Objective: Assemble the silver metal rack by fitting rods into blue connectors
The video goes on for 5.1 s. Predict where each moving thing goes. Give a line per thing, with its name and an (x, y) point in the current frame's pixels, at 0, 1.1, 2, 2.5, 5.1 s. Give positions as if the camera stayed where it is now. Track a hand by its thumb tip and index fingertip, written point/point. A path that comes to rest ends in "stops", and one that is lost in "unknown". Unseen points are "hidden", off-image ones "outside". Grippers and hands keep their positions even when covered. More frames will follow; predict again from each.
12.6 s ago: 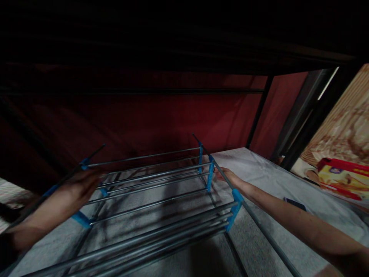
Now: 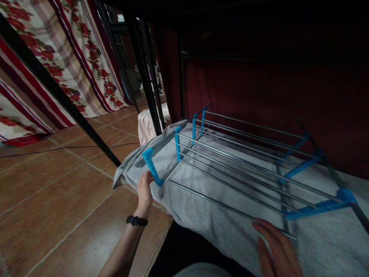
silver metal rod: (225, 206) (212, 214) (213, 219) (213, 219) (211, 212)
left hand: (147, 173)/(152, 172) (159, 189)/(160, 185) (159, 189)/(160, 186) (160, 188)/(160, 186) outside/(302, 276)
right hand: (257, 244)/(252, 225) (227, 230)/(221, 222) (225, 232)/(220, 224) (225, 233)/(220, 225) (224, 257)/(216, 244)

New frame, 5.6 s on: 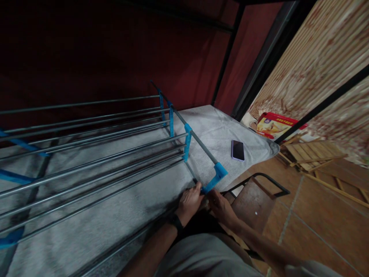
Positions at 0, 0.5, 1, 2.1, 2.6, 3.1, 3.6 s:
silver metal rod: (135, 235) (134, 238) (132, 241) (137, 242) (138, 244) (140, 240) (118, 251)
left hand: (203, 196)/(201, 190) (200, 196)/(201, 192) (199, 199)/(201, 192) (169, 228)/(171, 222) (170, 228)/(169, 225) (170, 227)/(169, 225) (167, 223)/(171, 216)

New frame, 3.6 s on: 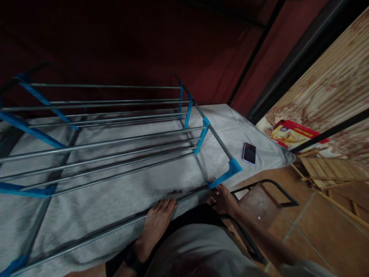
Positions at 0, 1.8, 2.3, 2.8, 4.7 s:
silver metal rod: (130, 220) (138, 220) stops
right hand: (212, 192)/(207, 185) (150, 171)/(146, 171) (150, 172)/(145, 172) (150, 172)/(144, 172) (147, 171)/(148, 170)

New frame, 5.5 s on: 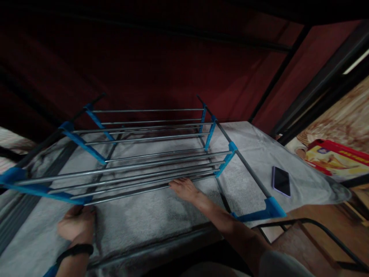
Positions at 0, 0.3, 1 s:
silver metal rod: (159, 188) (167, 186) (169, 185)

